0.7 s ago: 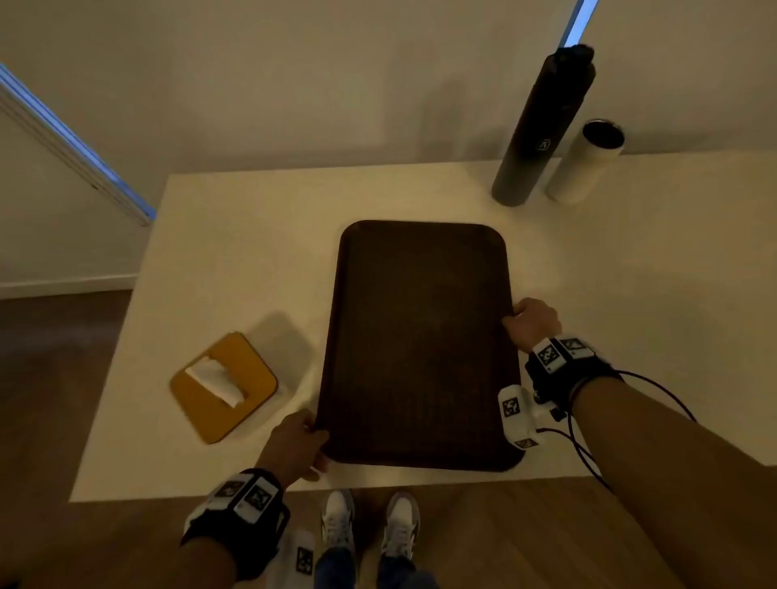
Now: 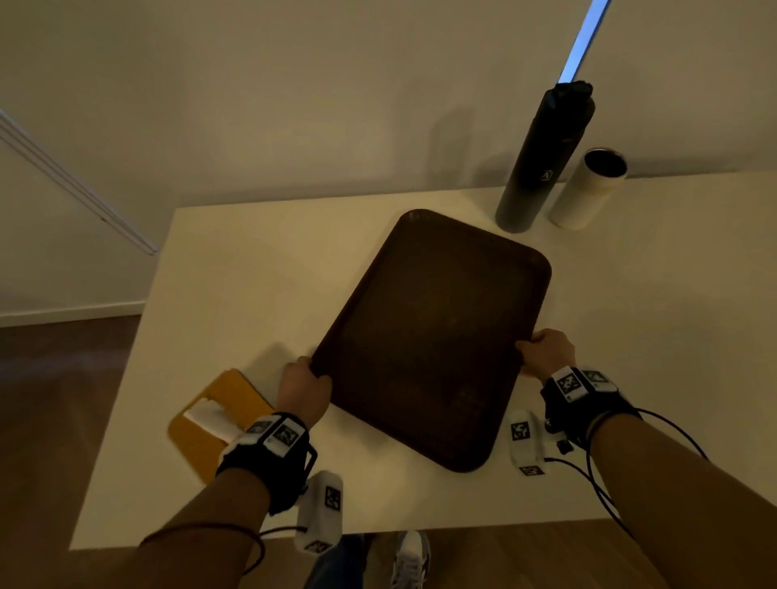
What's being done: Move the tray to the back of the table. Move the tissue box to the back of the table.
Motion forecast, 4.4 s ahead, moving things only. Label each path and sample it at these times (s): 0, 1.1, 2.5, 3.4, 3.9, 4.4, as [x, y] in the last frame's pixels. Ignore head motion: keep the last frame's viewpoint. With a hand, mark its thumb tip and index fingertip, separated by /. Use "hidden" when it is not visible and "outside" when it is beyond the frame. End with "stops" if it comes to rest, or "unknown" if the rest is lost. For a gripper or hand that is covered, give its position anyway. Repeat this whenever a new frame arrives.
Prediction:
dark brown tray: [435, 334] [395, 296] [378, 265] [375, 256] [377, 250] [377, 250]
left hand: [323, 378]/[321, 373] [274, 288]/[270, 304] [267, 265]/[273, 263] [268, 250]/[270, 248] [233, 265]/[237, 269] [161, 372]/[168, 394]
right hand: [517, 346]/[519, 350] [516, 296]/[543, 302] [492, 280]/[491, 285] [485, 274]/[487, 280] [421, 264]/[428, 261] [257, 370]/[277, 371]

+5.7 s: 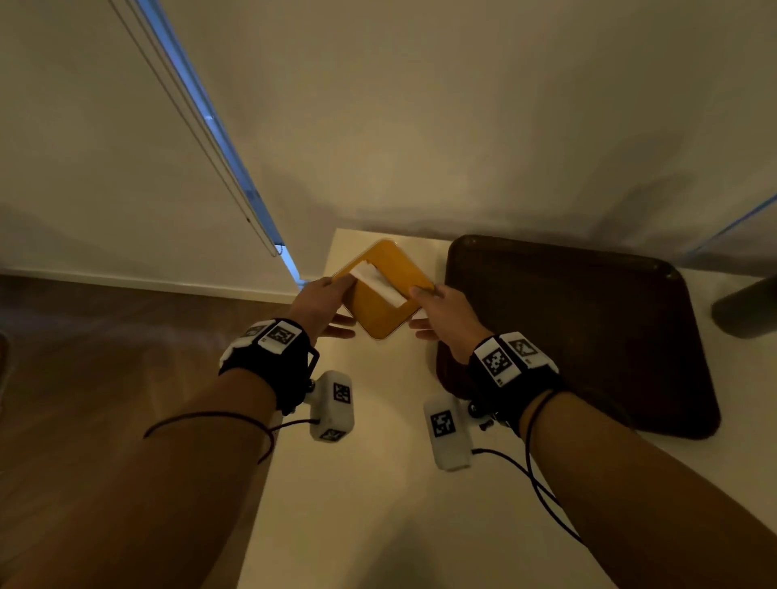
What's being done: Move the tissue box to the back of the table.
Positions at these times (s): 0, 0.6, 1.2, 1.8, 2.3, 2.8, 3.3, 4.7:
tissue box with orange lid: [382, 288] [371, 246] [372, 242] [362, 231] [362, 227] stops
left hand: [355, 270]/[351, 285] [345, 222]/[342, 244] [335, 223]/[340, 228] [329, 232]/[331, 238] [331, 229]/[332, 233] [331, 227]/[331, 231] [315, 224]/[316, 238] [328, 226]/[330, 232]
right hand: [410, 284]/[415, 285] [395, 234]/[403, 245] [376, 263]/[390, 267] [388, 242]/[389, 237] [390, 232]/[390, 230] [390, 230]/[391, 226] [404, 225]/[411, 226] [388, 233]/[387, 238]

